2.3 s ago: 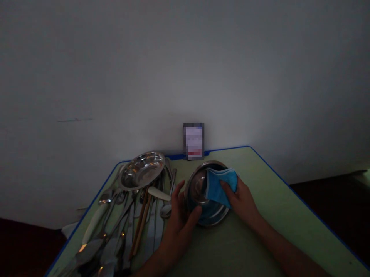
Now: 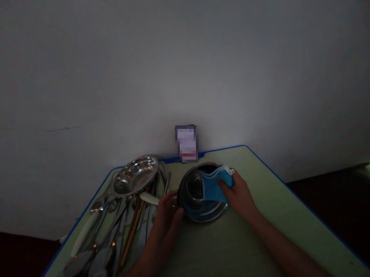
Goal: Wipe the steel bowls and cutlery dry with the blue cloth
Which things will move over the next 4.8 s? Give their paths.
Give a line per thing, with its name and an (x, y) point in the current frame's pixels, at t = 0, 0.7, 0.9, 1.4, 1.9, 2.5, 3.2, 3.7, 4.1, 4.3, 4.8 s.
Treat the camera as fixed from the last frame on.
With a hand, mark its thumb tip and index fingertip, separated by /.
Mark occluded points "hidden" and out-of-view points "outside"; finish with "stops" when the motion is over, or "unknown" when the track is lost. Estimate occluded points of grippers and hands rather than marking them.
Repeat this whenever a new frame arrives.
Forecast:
deep steel bowl: (203, 192) (204, 197) (201, 183) (198, 179) (197, 185) (193, 181) (194, 183) (184, 161) (179, 173) (171, 165) (177, 138)
blue cloth: (217, 185) (212, 184) (207, 173) (209, 173) (207, 176) (204, 173) (206, 175) (195, 142) (188, 151) (187, 139) (195, 139)
right hand: (221, 180)/(219, 174) (213, 179)/(214, 173) (209, 170)/(212, 164) (210, 171)/(210, 164) (206, 173)/(209, 170) (205, 172)/(208, 175) (207, 175)/(208, 172) (202, 145)/(194, 139) (186, 153)/(184, 148) (185, 140)/(189, 133) (190, 142)/(192, 136)

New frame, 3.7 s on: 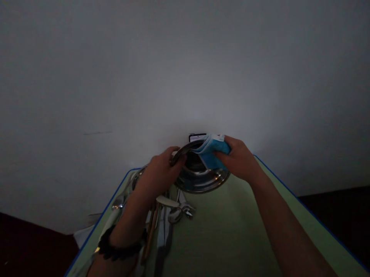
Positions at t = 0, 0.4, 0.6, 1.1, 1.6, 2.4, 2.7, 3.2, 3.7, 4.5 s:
deep steel bowl: (201, 167) (197, 178) (192, 170) (196, 147) (208, 181) (198, 151) (205, 171) (202, 180) (200, 156) (199, 178)
blue cloth: (212, 151) (204, 158) (205, 148) (210, 148) (210, 162) (216, 148) (215, 151) (209, 155) (216, 148) (210, 159)
left hand: (188, 159)/(188, 157) (188, 163)/(202, 154) (186, 153)/(198, 141) (184, 148)/(175, 129) (195, 169)/(205, 157) (185, 147)/(182, 131) (196, 156)/(204, 146) (198, 159)/(208, 152) (190, 144)/(195, 133) (200, 160)/(209, 155)
right hand: (218, 154)/(210, 148) (203, 160)/(200, 156) (204, 149)/(206, 143) (206, 150)/(207, 145) (215, 163)/(209, 163) (213, 148)/(215, 151) (216, 153)/(216, 153) (207, 156)/(211, 153) (212, 144)/(213, 146) (210, 161)/(209, 164)

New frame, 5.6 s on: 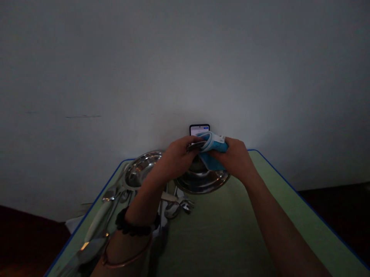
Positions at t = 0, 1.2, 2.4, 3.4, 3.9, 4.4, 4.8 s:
deep steel bowl: (202, 169) (202, 169) (203, 169) (186, 139) (195, 152) (195, 163) (200, 163)
blue cloth: (213, 148) (214, 149) (218, 149) (215, 139) (220, 136) (217, 143) (222, 141)
left hand: (201, 149)/(210, 142) (200, 147)/(206, 141) (201, 148)/(206, 140) (172, 128)/(165, 119) (182, 137)/(186, 134) (184, 142)/(188, 142) (189, 140)/(189, 137)
right hand: (208, 149)/(211, 149) (209, 148)/(213, 151) (218, 153)/(217, 157) (217, 136)/(212, 136) (219, 134)/(217, 146) (215, 139)/(213, 145) (219, 137)/(223, 149)

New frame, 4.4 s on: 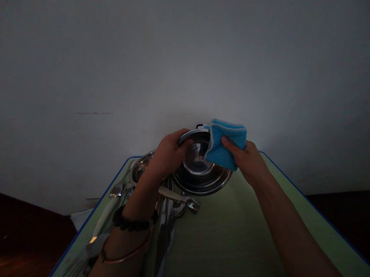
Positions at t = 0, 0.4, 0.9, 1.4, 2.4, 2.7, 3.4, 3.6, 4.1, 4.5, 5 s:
deep steel bowl: (202, 162) (208, 163) (198, 167) (209, 154) (210, 168) (212, 144) (208, 174) (209, 168) (205, 159) (213, 165) (206, 165)
blue cloth: (225, 143) (229, 142) (225, 149) (233, 137) (228, 144) (242, 134) (226, 148) (228, 143) (232, 143) (232, 139) (229, 146)
left hand: (192, 141)/(196, 142) (197, 140)/(197, 137) (188, 149)/(195, 146) (197, 141)/(196, 134) (195, 154)/(204, 146) (198, 144)/(196, 126) (196, 161)/(211, 154) (198, 153)/(205, 144) (192, 154)/(199, 147) (198, 153)/(203, 147) (192, 157)/(200, 151)
right hand: (223, 139)/(220, 145) (227, 137)/(230, 149) (221, 145)/(221, 149) (232, 134)/(230, 141) (226, 139)/(223, 140) (241, 129)/(236, 136) (222, 146)/(219, 141) (225, 139)/(222, 139) (229, 140)/(227, 141) (231, 135)/(228, 137) (225, 142)/(224, 144)

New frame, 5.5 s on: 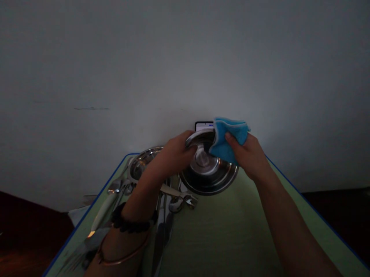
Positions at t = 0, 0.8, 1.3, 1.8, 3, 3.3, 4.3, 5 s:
deep steel bowl: (209, 162) (209, 171) (203, 165) (210, 183) (212, 146) (210, 146) (206, 154) (208, 151)
blue cloth: (229, 138) (223, 141) (231, 149) (220, 159) (233, 138) (229, 138) (212, 157) (217, 145)
left hand: (197, 147)/(202, 142) (202, 151)/(211, 147) (195, 145)/(200, 145) (206, 156)/(210, 158) (203, 144)/(209, 133) (204, 138)/(207, 124) (206, 146)/(212, 128) (196, 136)/(200, 134)
right hand: (227, 134)/(223, 135) (219, 139)/(216, 137) (226, 145)/(225, 148) (215, 155)/(213, 157) (231, 131)/(227, 125) (231, 130)/(226, 125) (214, 138)/(211, 135) (224, 144)/(224, 135)

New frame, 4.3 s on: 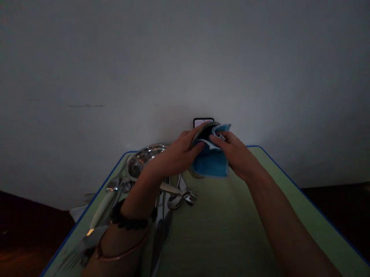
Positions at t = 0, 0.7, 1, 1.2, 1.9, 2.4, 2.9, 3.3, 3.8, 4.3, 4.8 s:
deep steel bowl: (206, 150) (207, 147) (198, 148) (207, 148) (215, 143) (233, 188) (223, 186) (217, 184) (217, 187) (221, 186) (217, 186)
blue cloth: (212, 154) (217, 141) (246, 134) (224, 124) (215, 133) (232, 198) (215, 177) (214, 179) (218, 191) (226, 179) (219, 192)
left hand: (206, 142)/(212, 123) (195, 132)/(200, 130) (191, 133)/(196, 133) (195, 131)/(200, 131) (207, 124)/(210, 118) (223, 167)/(225, 157) unknown
right hand: (214, 133)/(210, 131) (224, 140)/(224, 131) (252, 127)/(253, 121) (228, 136)/(222, 129) (201, 145)/(193, 144) (225, 186)/(213, 182) (207, 195)/(203, 177) (209, 201)/(199, 195) (215, 201)/(212, 195) (210, 203)/(208, 181) (214, 208)/(204, 205)

